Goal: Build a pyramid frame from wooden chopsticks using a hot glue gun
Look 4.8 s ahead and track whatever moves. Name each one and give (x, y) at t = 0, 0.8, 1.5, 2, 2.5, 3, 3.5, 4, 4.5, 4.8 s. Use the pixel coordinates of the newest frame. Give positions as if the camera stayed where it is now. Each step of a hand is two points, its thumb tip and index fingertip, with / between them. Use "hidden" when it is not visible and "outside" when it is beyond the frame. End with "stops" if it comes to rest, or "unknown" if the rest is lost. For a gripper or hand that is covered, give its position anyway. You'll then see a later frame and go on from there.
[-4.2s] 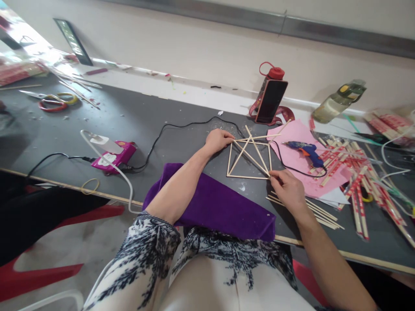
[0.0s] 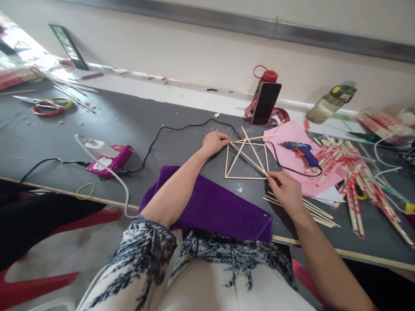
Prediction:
wooden chopstick: (249, 159) (248, 159) (248, 159) (248, 159) (248, 159) (250, 158) (249, 158) (251, 161) (250, 186) (249, 188)
left hand: (228, 142)/(230, 141) (229, 142)/(230, 141) (228, 142)/(230, 141) (228, 142)/(230, 141) (227, 142)/(230, 141) (229, 139)/(228, 144) (229, 142)/(230, 141) (229, 136)/(232, 135) (250, 138)/(248, 137) (254, 140)/(254, 131)
right hand: (270, 178)/(267, 176) (269, 178)/(266, 176) (269, 178)/(266, 176) (270, 178)/(266, 176) (272, 178)/(268, 176) (271, 177)/(268, 175) (270, 177)/(268, 175) (276, 182)/(272, 179) (283, 199)/(276, 193) (270, 159)/(267, 153)

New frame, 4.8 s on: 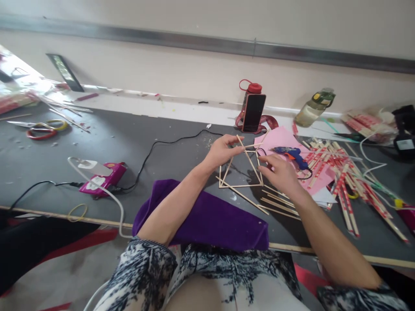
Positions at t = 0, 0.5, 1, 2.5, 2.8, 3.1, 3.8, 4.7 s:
left hand: (244, 149)/(244, 140) (247, 154)/(252, 141) (248, 154)/(253, 143) (250, 147)/(253, 146) (249, 148)/(253, 146) (249, 148)/(252, 148) stops
right hand: (260, 166)/(257, 160) (254, 164)/(251, 163) (255, 165)/(252, 164) (259, 150)/(263, 127) (259, 149)/(262, 127) (258, 161)/(255, 153) (230, 168)/(229, 170) (235, 172)/(232, 171)

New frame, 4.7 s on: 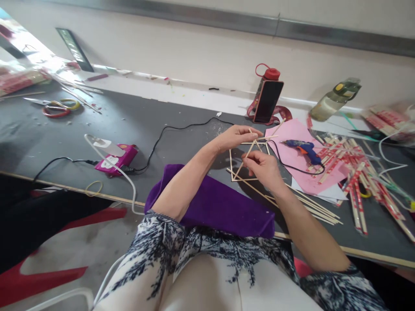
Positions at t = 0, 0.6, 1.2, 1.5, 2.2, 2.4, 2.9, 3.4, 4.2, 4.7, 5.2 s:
wooden chopstick: (252, 188) (252, 188) (252, 188) (252, 188) (252, 188) (252, 188) (252, 188) (252, 188) (265, 189) (301, 181) (303, 181)
left hand: (259, 136)/(263, 138) (258, 143)/(262, 139) (258, 146)/(264, 140) (258, 145)/(262, 142) (258, 145)/(264, 142) (258, 145)/(265, 141) (261, 145)/(262, 145) stops
right hand: (246, 160)/(242, 160) (246, 161)/(242, 161) (247, 160)/(243, 160) (247, 160)/(243, 160) (248, 160)/(244, 159) (248, 160)/(244, 159) (248, 159)/(244, 159) (247, 158)/(243, 161) (277, 192)/(280, 195) (314, 183)/(314, 186) (313, 176)/(312, 174)

